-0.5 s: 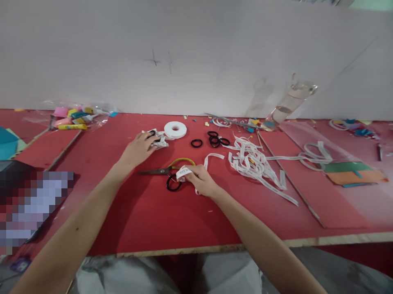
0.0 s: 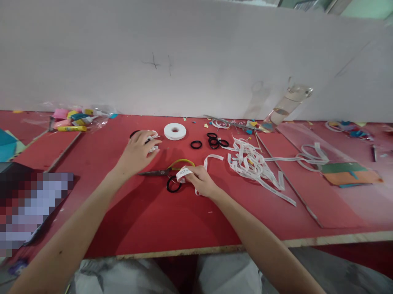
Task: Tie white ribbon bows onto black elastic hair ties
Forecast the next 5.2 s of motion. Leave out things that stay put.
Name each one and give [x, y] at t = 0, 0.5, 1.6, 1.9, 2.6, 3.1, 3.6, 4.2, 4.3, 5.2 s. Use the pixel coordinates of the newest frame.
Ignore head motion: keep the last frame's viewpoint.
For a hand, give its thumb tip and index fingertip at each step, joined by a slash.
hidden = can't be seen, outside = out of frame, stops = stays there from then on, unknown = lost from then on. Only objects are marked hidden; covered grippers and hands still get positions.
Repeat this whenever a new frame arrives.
white printed ribbon strip: [184, 172] [187, 171] [185, 173] [187, 169] [195, 166] [182, 177] [182, 171] [188, 173] [191, 176] [176, 167]
left hand: [158, 149]/[162, 144] [186, 160]/[185, 168] [183, 163]/[185, 170] [179, 160]/[181, 166] [183, 165]/[182, 174] [181, 174]/[178, 185] [173, 167]/[170, 175] [178, 164]/[189, 193] [184, 172]/[192, 203] [173, 150]/[170, 172]
right hand: [183, 170]/[180, 182] [186, 167]/[186, 178] [186, 171]/[182, 175] [188, 167]/[183, 169] [205, 153]/[194, 156] [196, 157]/[187, 160] [177, 183]/[175, 180] [195, 155]/[188, 159] [200, 155]/[191, 158] [185, 168]/[182, 162]

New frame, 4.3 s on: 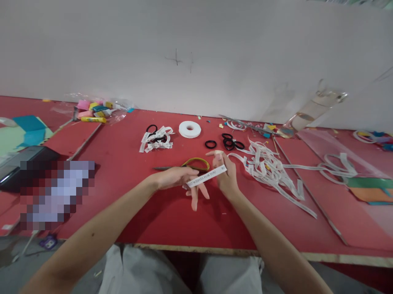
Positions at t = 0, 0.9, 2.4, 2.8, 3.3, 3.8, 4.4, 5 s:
white printed ribbon strip: [208, 176] [192, 164] [181, 152] [184, 163] [201, 174] [208, 174] [194, 183] [192, 182]
left hand: [201, 171]/[208, 202] [191, 147]/[185, 169] [173, 134]/[177, 138] [186, 149]/[187, 148] [202, 168]/[205, 170] [210, 188]/[211, 194] [211, 179]/[224, 213] [208, 170]/[229, 225]
right hand: [218, 154]/[207, 157] [202, 167]/[198, 161] [200, 169]/[194, 170] [205, 168]/[200, 163] [210, 162]/[208, 150] [207, 167]/[199, 162] [193, 177]/[185, 176] [197, 169]/[196, 178]

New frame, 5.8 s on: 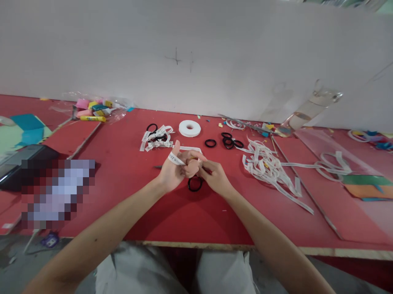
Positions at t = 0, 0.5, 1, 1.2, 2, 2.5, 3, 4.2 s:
white printed ribbon strip: [177, 160] [175, 159] [180, 166] [180, 166] [184, 161] [188, 167] [192, 175] [202, 188]
left hand: [180, 139]/[203, 163] [175, 139]/[192, 160] [181, 144]/[198, 170] [182, 145]/[199, 170] [198, 154]/[201, 163] [201, 159]/[208, 176] [207, 167]/[220, 197] [216, 222]/[223, 191]
right hand: [196, 165]/[200, 175] [192, 170]/[191, 164] [190, 170]/[191, 166] [190, 170]/[191, 167] [191, 177]/[190, 174] [196, 169]/[192, 165] [196, 170]/[194, 171] [205, 164]/[196, 163]

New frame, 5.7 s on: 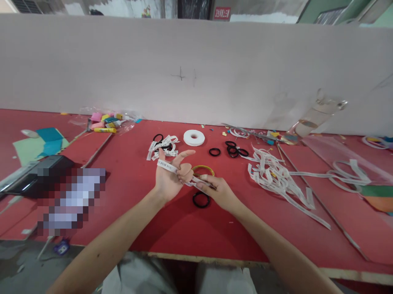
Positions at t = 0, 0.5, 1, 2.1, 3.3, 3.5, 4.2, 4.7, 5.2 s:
white printed ribbon strip: [170, 167] [171, 170] [176, 174] [183, 173] [182, 169] [182, 169] [193, 178] [198, 183] [201, 191]
left hand: [162, 148]/[194, 153] [166, 151]/[195, 157] [180, 152]/[210, 166] [202, 179]/[197, 155] [195, 167]/[183, 147] [195, 165]/[182, 148] [198, 168]/[181, 149] [209, 190]/[199, 166] [210, 197]/[200, 180]
right hand: [196, 184]/[194, 184] [195, 186]/[200, 190] [210, 168]/[211, 176] [201, 179]/[202, 189] [202, 178]/[199, 184] [201, 180]/[198, 186] [205, 192]/[198, 199] [212, 188]/[206, 195] [212, 184]/[207, 193]

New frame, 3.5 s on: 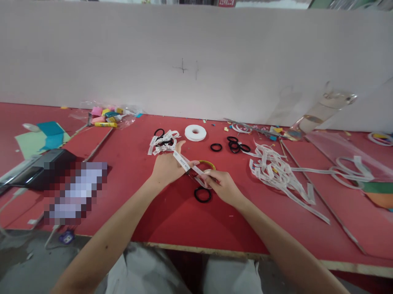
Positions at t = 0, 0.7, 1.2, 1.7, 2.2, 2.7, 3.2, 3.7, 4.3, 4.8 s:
white printed ribbon strip: [184, 163] [194, 172] [199, 177] [202, 186] [203, 195] [182, 182] [184, 163] [184, 163] [184, 163] [217, 168]
left hand: [196, 160]/[184, 143] [200, 162]/[182, 144] [210, 184]/[201, 161] [211, 192]/[201, 175] [219, 219]/[210, 192] [188, 172]/[218, 183] [183, 143]/[211, 155] [184, 145]/[210, 154] [183, 144]/[209, 151] [204, 163]/[221, 180]
right hand: [203, 175]/[199, 181] [206, 187]/[200, 193] [214, 183]/[207, 189] [214, 179]/[209, 187] [210, 174]/[202, 180] [206, 180]/[203, 179] [208, 170]/[209, 173] stops

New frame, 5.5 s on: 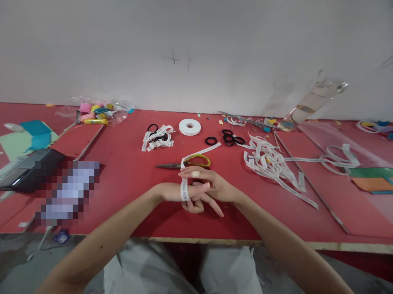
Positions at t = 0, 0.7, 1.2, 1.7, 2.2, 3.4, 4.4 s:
white printed ribbon strip: [184, 189] [192, 184] [193, 177] [189, 182] [184, 174] [183, 162] [187, 167]
left hand: [215, 184]/[221, 224] [212, 178]/[230, 228] [210, 171]/[221, 195] [203, 166]/[221, 204] [195, 154]/[224, 172] [195, 156]/[197, 143] [197, 163]/[179, 140]
right hand: [197, 188]/[181, 178] [198, 171]/[190, 171] [206, 166]/[199, 169] [199, 169]/[194, 172] [200, 171]/[197, 174] [201, 161]/[202, 169] [193, 188]/[191, 193]

